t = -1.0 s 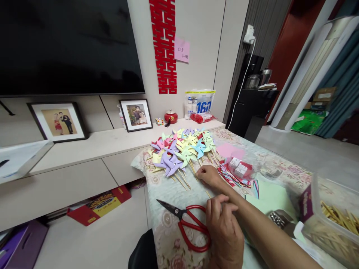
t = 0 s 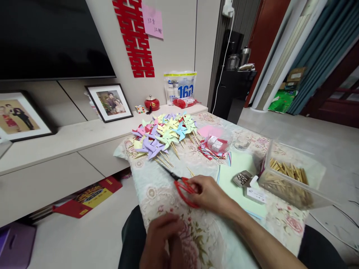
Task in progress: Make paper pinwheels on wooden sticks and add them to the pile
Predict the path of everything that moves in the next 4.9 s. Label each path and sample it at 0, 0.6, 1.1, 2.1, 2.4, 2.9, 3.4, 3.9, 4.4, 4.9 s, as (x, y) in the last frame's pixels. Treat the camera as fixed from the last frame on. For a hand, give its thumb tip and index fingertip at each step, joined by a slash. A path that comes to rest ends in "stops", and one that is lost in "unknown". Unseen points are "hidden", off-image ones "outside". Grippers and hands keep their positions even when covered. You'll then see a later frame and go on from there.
red-handled scissors: (179, 183) (233, 178) (229, 197) (225, 204) (225, 205) (225, 206) (225, 207) (231, 213) stops
thin wooden stick: hidden (195, 180) (189, 176) (188, 183) (189, 185) (192, 194) (192, 196) (193, 210) stops
left hand: (170, 231)/(181, 227) (192, 183)/(190, 183) (193, 176)/(193, 176) (198, 173)/(194, 179) (199, 177)/(196, 182) (202, 185)/(198, 188) (203, 186)/(198, 189) (205, 197)/(201, 200) (206, 194)/(204, 199) (206, 194)/(204, 201)
right hand: (192, 197)/(188, 194) (229, 187)/(225, 190) (225, 202)/(222, 209) (217, 213)/(229, 219) (220, 210)/(229, 220) (222, 220)/(229, 221) (224, 211)/(228, 219) (227, 221)/(236, 231) (228, 220)/(235, 225) (228, 223)/(237, 226)

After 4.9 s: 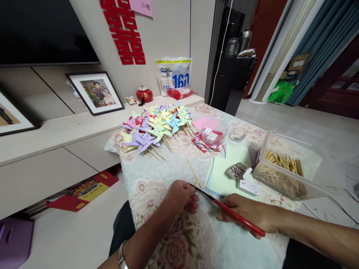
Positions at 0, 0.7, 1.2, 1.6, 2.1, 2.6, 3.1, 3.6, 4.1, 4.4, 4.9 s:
red-handled scissors: (222, 205) (222, 207) (223, 206) (223, 205) (226, 198) (217, 196) (220, 190) (216, 183) (227, 192) (235, 218) (228, 216)
thin wooden stick: (183, 207) (183, 209) (183, 210) (182, 210) (181, 209) (198, 203) (194, 195) (193, 192) (189, 201) (187, 197) (188, 205)
left hand: (198, 188)/(196, 195) (199, 189)/(196, 196) (197, 190)/(195, 196) (197, 188)/(196, 195) (198, 184)/(196, 187) (191, 178)/(187, 177) (182, 180)/(178, 179) (176, 191)/(184, 174) (195, 196)/(195, 202) (194, 188)/(191, 195) (201, 196)/(196, 199)
right hand: (219, 218)/(228, 221) (221, 222)/(230, 223) (222, 223)/(230, 221) (221, 221)/(231, 220) (218, 211)/(234, 214) (204, 212)/(209, 208) (206, 203)/(211, 200) (203, 197)/(215, 195) (218, 203)/(223, 203) (230, 236)/(240, 235) (225, 235)/(236, 231)

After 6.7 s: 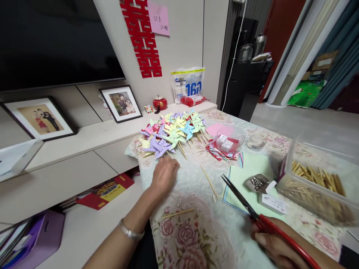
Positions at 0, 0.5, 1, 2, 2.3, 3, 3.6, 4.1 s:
red-handled scissors: (260, 220) (262, 224) (263, 227) (267, 228) (269, 229) (266, 228) (265, 229) (259, 236)
thin wooden stick: (178, 213) (178, 213) (178, 213) (178, 213) (178, 212) (186, 202) (195, 190) (195, 190)
thin wooden stick: (209, 181) (209, 181) (209, 181) (209, 181) (209, 181) (209, 181) (209, 186) (205, 207)
left hand: (175, 167)/(178, 169) (179, 159)/(178, 156) unknown

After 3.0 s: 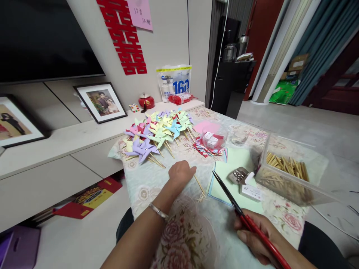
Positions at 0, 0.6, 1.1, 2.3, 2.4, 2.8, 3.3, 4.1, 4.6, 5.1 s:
red-handled scissors: (243, 217) (242, 218) (237, 225) (235, 226) (234, 225) (230, 229) (228, 228) (230, 221) (223, 214) (229, 203)
thin wooden stick: (169, 201) (175, 189) stops
thin wooden stick: (199, 184) (190, 183) (183, 202) (190, 208) (190, 212) (190, 221) (189, 221) (196, 223) (201, 225) (199, 203)
left hand: (193, 169)/(188, 172) (189, 167)/(188, 170) (193, 184)/(192, 185) (201, 198)/(195, 202) (203, 202)/(197, 205) (204, 211)/(199, 213) (201, 210)/(197, 213) (200, 210)/(198, 213) (203, 200)/(197, 196) (185, 192)/(180, 186)
right hand: (233, 230)/(238, 231) (232, 231)/(237, 232) (230, 240)/(244, 244) (232, 248)/(242, 245) (232, 248)/(241, 244) (231, 260)/(241, 250) (237, 248)/(233, 244) (243, 250)/(240, 242) (213, 237)/(215, 229) (217, 222)/(216, 212)

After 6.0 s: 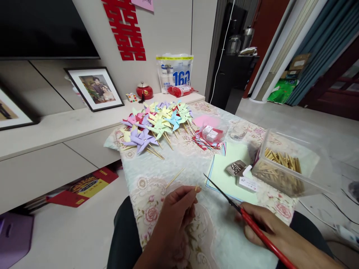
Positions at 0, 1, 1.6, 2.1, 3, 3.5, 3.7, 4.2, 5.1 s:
red-handled scissors: (243, 213) (235, 218) (227, 216) (227, 215) (205, 171) (171, 166) stops
thin wooden stick: (194, 194) (199, 199) (194, 201) (193, 203) (167, 181) (178, 194) (187, 189) hidden hidden
left hand: (200, 191)/(199, 195) (206, 202)/(204, 204) (202, 201)/(200, 203) (200, 200)/(200, 204) (176, 177)/(180, 176) (182, 197)/(191, 197) (181, 192)/(188, 192) (180, 188)/(185, 180) (189, 173)/(191, 178)
right hand: (236, 229)/(252, 234) (234, 242)/(241, 236) (233, 231)/(226, 226) (236, 232)/(229, 229) (206, 177)/(213, 177) (180, 169)/(178, 164) (185, 164)/(181, 165) (201, 193)/(200, 201) (225, 205)/(222, 207)

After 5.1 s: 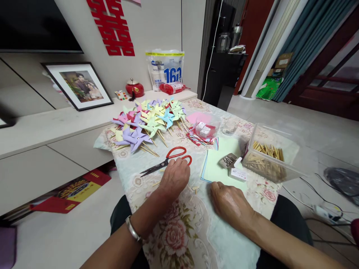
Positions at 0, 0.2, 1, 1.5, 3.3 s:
small wooden stick offcuts: (194, 191) (194, 191) (194, 193) (194, 193) (205, 169)
left hand: (184, 168)/(186, 173) (182, 169)/(184, 172) (187, 197)/(191, 193) (187, 191)/(191, 193) (190, 187)/(186, 181)
right hand: (219, 195)/(216, 197) (209, 195)/(209, 197) (202, 193)/(198, 195) (197, 193)/(195, 193) (205, 172)/(208, 172)

